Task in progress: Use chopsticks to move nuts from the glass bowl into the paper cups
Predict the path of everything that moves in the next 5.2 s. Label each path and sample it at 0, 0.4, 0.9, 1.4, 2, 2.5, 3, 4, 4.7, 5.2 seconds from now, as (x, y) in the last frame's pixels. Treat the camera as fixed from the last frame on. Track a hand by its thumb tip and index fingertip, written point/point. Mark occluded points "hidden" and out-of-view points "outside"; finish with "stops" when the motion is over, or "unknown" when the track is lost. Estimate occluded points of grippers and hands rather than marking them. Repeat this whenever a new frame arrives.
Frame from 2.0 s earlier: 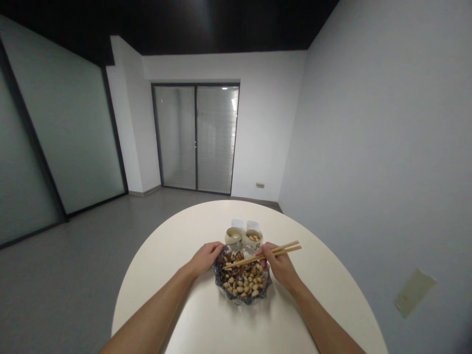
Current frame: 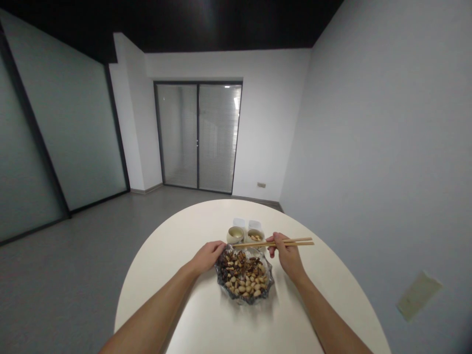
pair of wooden chopsticks: (271, 243) (276, 230) (272, 220) (269, 225) (273, 247) (266, 254) (261, 256) (263, 255) (265, 253) (273, 248)
small dark nut: (229, 246) (237, 230) (241, 218) hidden hidden hidden hidden hidden hidden hidden
right hand: (275, 233)/(267, 242) (278, 220)/(270, 227) (273, 212)/(266, 218) (269, 216)/(262, 223) (275, 233)/(267, 247) (264, 243)/(260, 253) (257, 249)/(257, 256) (259, 248)/(257, 249) (261, 246)/(257, 245) (269, 241)/(265, 240)

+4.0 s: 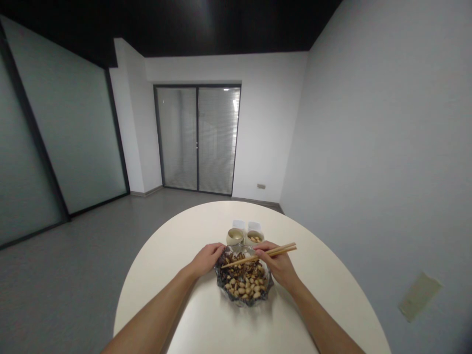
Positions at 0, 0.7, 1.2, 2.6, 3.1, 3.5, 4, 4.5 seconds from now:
pair of wooden chopsticks: (260, 257) (262, 255) (270, 249) (277, 231) (266, 221) (264, 224) (264, 241) (265, 256)
small dark nut: hidden hidden (229, 252) (240, 228) (238, 220) hidden hidden hidden
right hand: (255, 249)/(254, 250) (258, 248)/(254, 247) (265, 242)/(261, 241) (272, 224)/(268, 225) (261, 215)/(259, 217) (259, 220)/(257, 222) (260, 234)/(260, 242) (261, 257)/(262, 257)

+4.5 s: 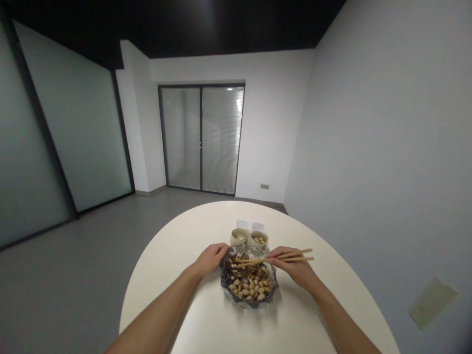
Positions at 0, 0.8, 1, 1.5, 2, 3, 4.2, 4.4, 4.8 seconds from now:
pair of wooden chopsticks: (272, 259) (277, 262) (277, 261) (273, 264) (277, 259) (283, 252) (272, 222) (272, 223) (288, 230)
small dark nut: hidden hidden hidden hidden (233, 266) (240, 253) (244, 222) hidden hidden
right hand: (267, 259)/(268, 259) (273, 258)/(273, 260) (273, 257)/(272, 259) (268, 262)/(269, 263) (271, 256)/(270, 257) (278, 248)/(277, 247) (265, 218)/(265, 218) (266, 220)/(265, 219) (284, 223)/(282, 227)

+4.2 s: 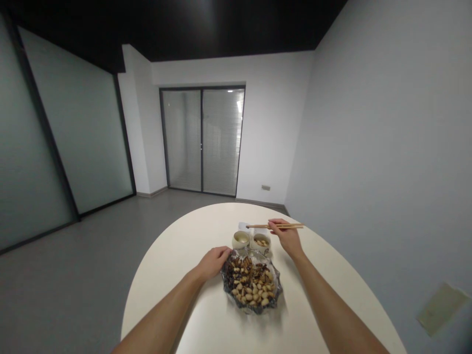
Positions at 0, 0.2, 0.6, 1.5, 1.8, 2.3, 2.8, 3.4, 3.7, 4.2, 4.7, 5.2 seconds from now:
pair of wooden chopsticks: (276, 226) (277, 227) (294, 235) (285, 259) (285, 259) (284, 264) (285, 264) (287, 266) (291, 264) (302, 254) (302, 251) (296, 252)
small brown nut piece: hidden hidden hidden hidden hidden hidden hidden hidden (250, 261) (261, 236) (269, 232) (266, 234)
right hand: (269, 223)/(269, 222) (270, 224)/(269, 224) (290, 228)/(287, 232) (278, 255)/(276, 253) (277, 256)/(276, 254) (275, 262)/(274, 261) (275, 262)/(276, 264) (282, 257)/(280, 269) (286, 254)/(282, 265) (300, 244)/(293, 248) (298, 242)/(293, 248) (291, 245)/(288, 250)

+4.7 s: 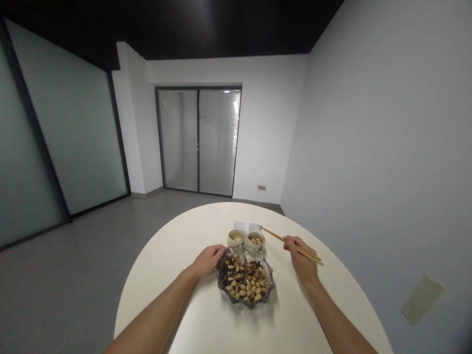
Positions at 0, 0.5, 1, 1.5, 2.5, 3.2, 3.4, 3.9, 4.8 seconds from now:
pair of wooden chopsticks: (291, 245) (286, 245) (285, 245) (296, 249) (274, 257) (274, 257) (276, 255) (285, 250) (288, 248)
right hand: (287, 236)/(284, 242) (281, 239)/(278, 244) (281, 239)/(277, 242) (294, 238)/(284, 247) (272, 246)/(266, 255) (273, 246)/(267, 254) (277, 244)/(271, 253) (287, 239)/(279, 247) (290, 237)/(282, 246)

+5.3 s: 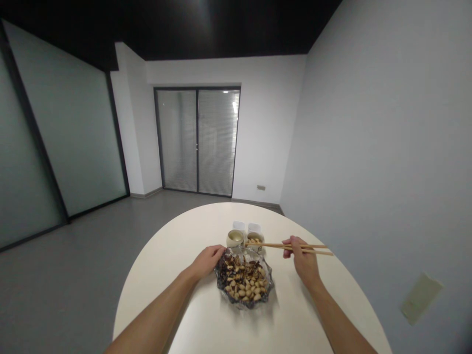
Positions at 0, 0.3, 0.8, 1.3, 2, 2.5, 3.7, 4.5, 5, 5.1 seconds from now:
pair of wooden chopsticks: (289, 247) (291, 245) (296, 243) (292, 242) (292, 242) (281, 254) (268, 265) (284, 251) (289, 247) (289, 247)
small brown nut piece: (246, 243) (249, 239) (258, 228) (258, 227) hidden hidden hidden hidden hidden hidden
right hand: (292, 236)/(283, 244) (293, 236)/(284, 242) (298, 234)/(289, 238) (291, 234)/(284, 237) (293, 234)/(285, 237) (277, 242)/(272, 253) (259, 260)/(259, 270) (283, 241)/(277, 250) (288, 237)/(283, 245) (288, 237)/(283, 245)

